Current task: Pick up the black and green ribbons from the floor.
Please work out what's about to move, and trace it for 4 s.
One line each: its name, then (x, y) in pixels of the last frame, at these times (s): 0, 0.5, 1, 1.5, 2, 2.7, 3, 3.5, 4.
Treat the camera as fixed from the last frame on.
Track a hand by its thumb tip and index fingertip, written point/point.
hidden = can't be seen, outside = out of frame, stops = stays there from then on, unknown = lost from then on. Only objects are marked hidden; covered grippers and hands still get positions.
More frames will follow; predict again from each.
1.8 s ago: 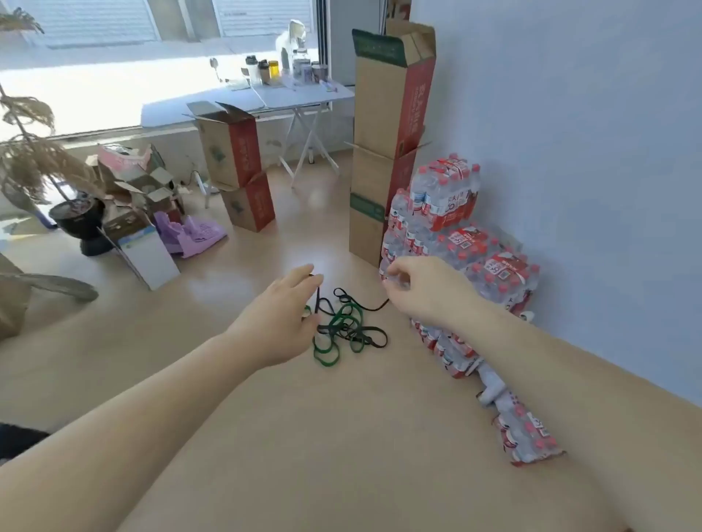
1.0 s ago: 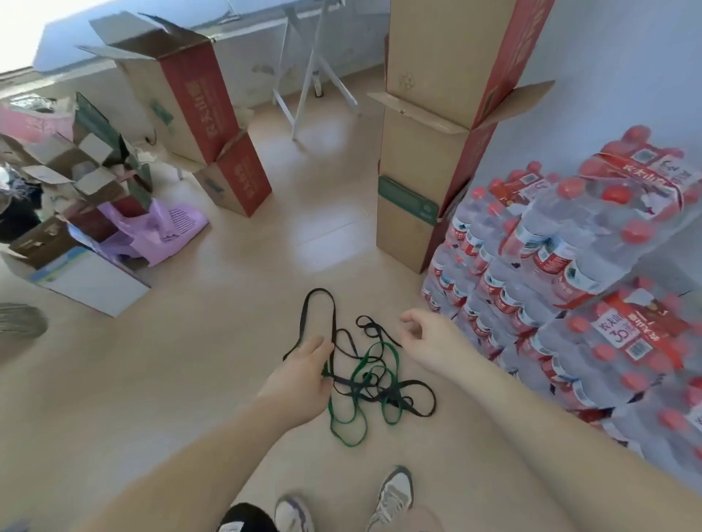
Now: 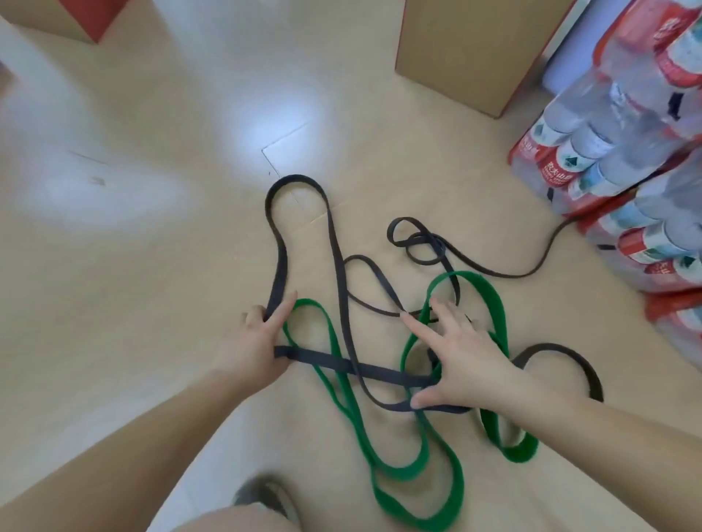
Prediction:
wide black ribbon: (362, 370) (360, 315) (447, 278) (461, 303) (456, 310) (444, 338) (454, 344) (454, 348) (459, 361)
green ribbon: (415, 411) (395, 379) (406, 266) (412, 305) (417, 321) (425, 341) (428, 331) (431, 336) (455, 313)
thin black ribbon: (428, 250) (428, 250) (428, 250) (441, 251) (443, 250) (433, 263) (442, 275) (446, 287) hidden
left hand: (291, 355)/(290, 295) (283, 301)/(292, 296) (375, 313)/(373, 301) (368, 258)/(356, 227) (372, 286)/(361, 298) (369, 349)/(395, 296) (411, 325)/(409, 315) (455, 398)/(412, 308) (445, 321)/(442, 297)
right hand: (408, 403)/(405, 308) (410, 311)/(428, 309) (471, 273)/(470, 237) (474, 282)/(493, 252) (471, 307)/(484, 308) (468, 353)/(494, 317) (477, 331)/(492, 314) (425, 361)/(434, 340) (451, 322)/(445, 317)

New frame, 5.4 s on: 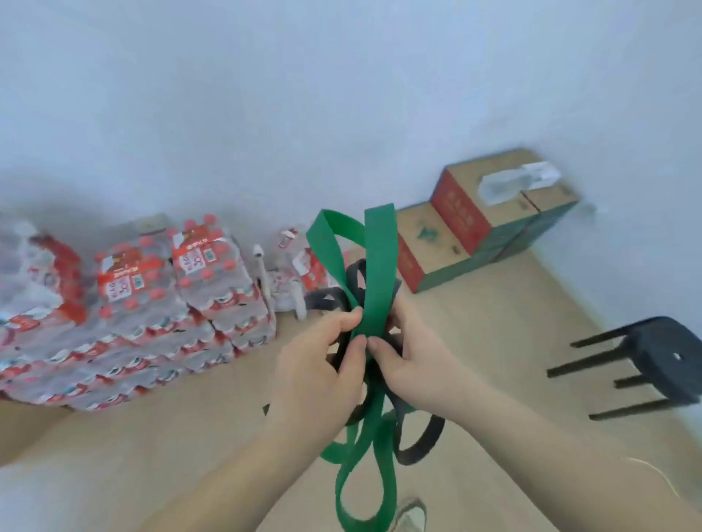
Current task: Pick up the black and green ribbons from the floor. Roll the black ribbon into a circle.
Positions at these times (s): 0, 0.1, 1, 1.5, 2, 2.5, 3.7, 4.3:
wide black ribbon: (378, 373) (485, 359) outside (698, 126) (624, 156) (567, 225) (596, 240) (632, 230)
green ribbon: (375, 329) (430, 314) (646, 200) (596, 179) (552, 205) (518, 260) (514, 308) (514, 308)
left hand: (358, 336)/(368, 312) (453, 315)/(465, 293) outside (680, 136)/(689, 122) (619, 166)/(617, 158) (567, 233)/(557, 230) (581, 260)/(560, 254) (622, 231)/(616, 232)
right hand: (369, 336)/(360, 307) (463, 313)/(460, 294) outside (686, 135)/(688, 128) (623, 163)/(618, 162) (562, 225)/(568, 226) (594, 225)/(595, 229) (650, 204)/(647, 212)

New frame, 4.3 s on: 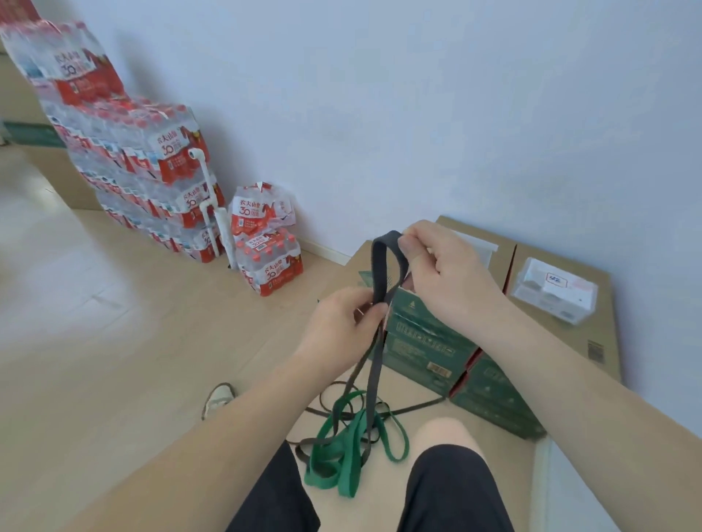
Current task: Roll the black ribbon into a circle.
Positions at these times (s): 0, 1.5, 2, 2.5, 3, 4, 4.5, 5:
wide black ribbon: (381, 296) (379, 316) (376, 303) (361, 317) (369, 319) (377, 299) (387, 301) (383, 313)
left hand: (385, 302)/(387, 303) (365, 323)/(372, 310) (371, 319)/(363, 307) (369, 325)/(360, 315) (371, 335)/(368, 321) (378, 299)/(382, 280) (370, 348)/(368, 342) (387, 322)/(387, 282)
right hand: (407, 237)/(408, 262) (380, 319)/(376, 318) (388, 295)/(387, 306) (374, 329)/(361, 305) (379, 321)/(376, 310) (380, 311)/(380, 282) (394, 298)/(394, 291) (382, 327)/(378, 299)

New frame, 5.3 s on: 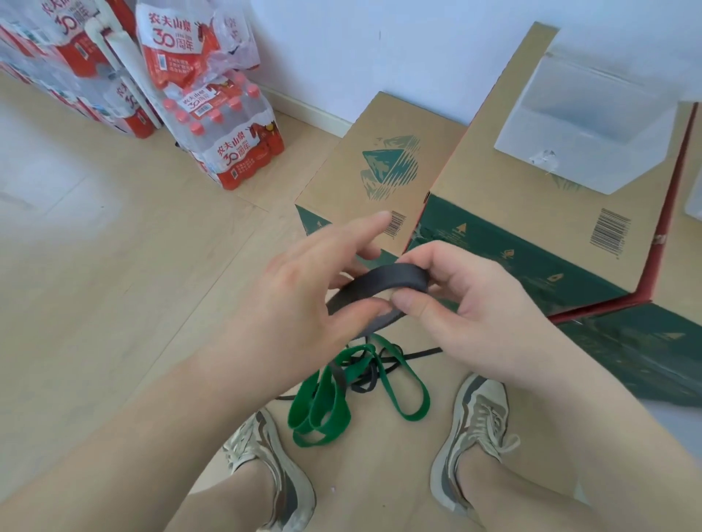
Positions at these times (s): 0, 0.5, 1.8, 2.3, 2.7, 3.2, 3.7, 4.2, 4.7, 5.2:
wide black ribbon: (382, 280) (394, 250) (366, 356) (370, 316) (368, 317) (359, 295) (363, 293) (371, 286) (379, 294) (386, 286)
left hand: (385, 307)/(385, 217) (324, 292)/(351, 266) (340, 394)/(341, 379) (381, 281)/(350, 297) (367, 354)/(378, 297) (344, 312)/(346, 301) (319, 303)/(358, 260) (344, 328)/(338, 316) (389, 297)/(381, 278) (361, 340)/(364, 319)
right hand: (397, 296)/(392, 284) (443, 268)/(438, 256) (382, 298)/(395, 293) (379, 287)/(370, 318) (385, 288)/(372, 304) (389, 327)/(369, 300) (384, 301)/(362, 287) (398, 295)/(378, 273) (392, 295)/(374, 277) (411, 278)/(422, 299)

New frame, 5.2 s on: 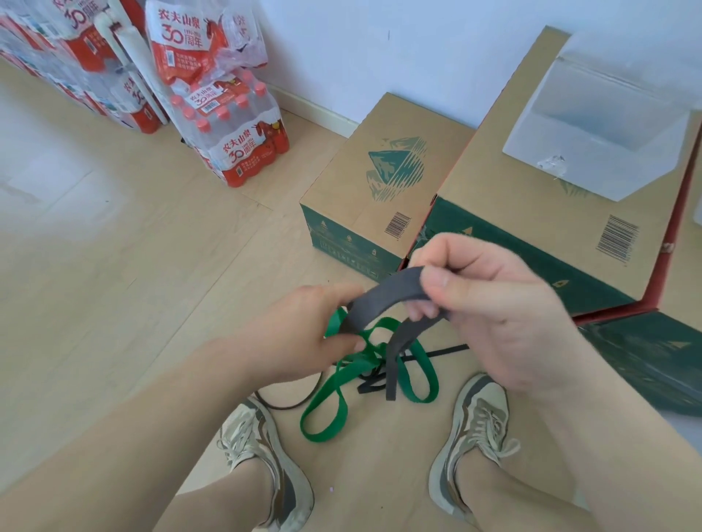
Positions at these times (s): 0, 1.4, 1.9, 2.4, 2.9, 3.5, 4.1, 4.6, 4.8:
wide black ribbon: (393, 289) (395, 312) (375, 329) (403, 322) (418, 317) (392, 293) (384, 299) (388, 281) (419, 272)
green ribbon: (353, 367) (341, 353) (355, 364) (373, 299) (384, 304) (382, 320) (365, 359) stops
left hand: (365, 342)/(369, 321) (347, 326)/(361, 298) (375, 341)/(400, 326) (359, 260)/(337, 243) (361, 261)/(361, 259) (348, 273)/(363, 257) (377, 322)/(386, 241) (345, 300)/(367, 262) (381, 317)/(384, 204)
right hand: (420, 282)/(431, 303) (440, 297)/(459, 327) (376, 328)/(394, 348) (427, 314)/(445, 335) (442, 301)/(453, 325) (426, 288)/(431, 308) (431, 284)/(430, 313) (453, 280)/(467, 309) (439, 291)/(459, 324)

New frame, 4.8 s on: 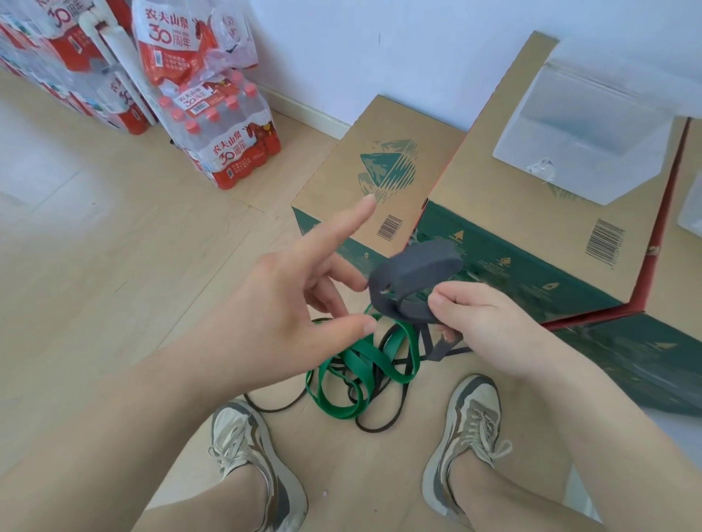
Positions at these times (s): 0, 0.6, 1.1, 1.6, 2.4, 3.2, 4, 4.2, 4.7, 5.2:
wide black ribbon: (411, 276) (377, 308) (380, 307) (384, 322) (396, 315) (391, 317) hidden hidden hidden hidden
left hand: (372, 324)/(375, 210) (391, 332)/(397, 278) (373, 324)/(395, 290) (371, 321)/(384, 311) (377, 306)/(384, 298) (369, 289)/(385, 277) unknown
right hand: (431, 295)/(450, 328) (410, 279)/(404, 310) (418, 293)/(431, 332) (404, 312)/(377, 299) (391, 332)/(394, 304) (382, 314)/(397, 303) unknown

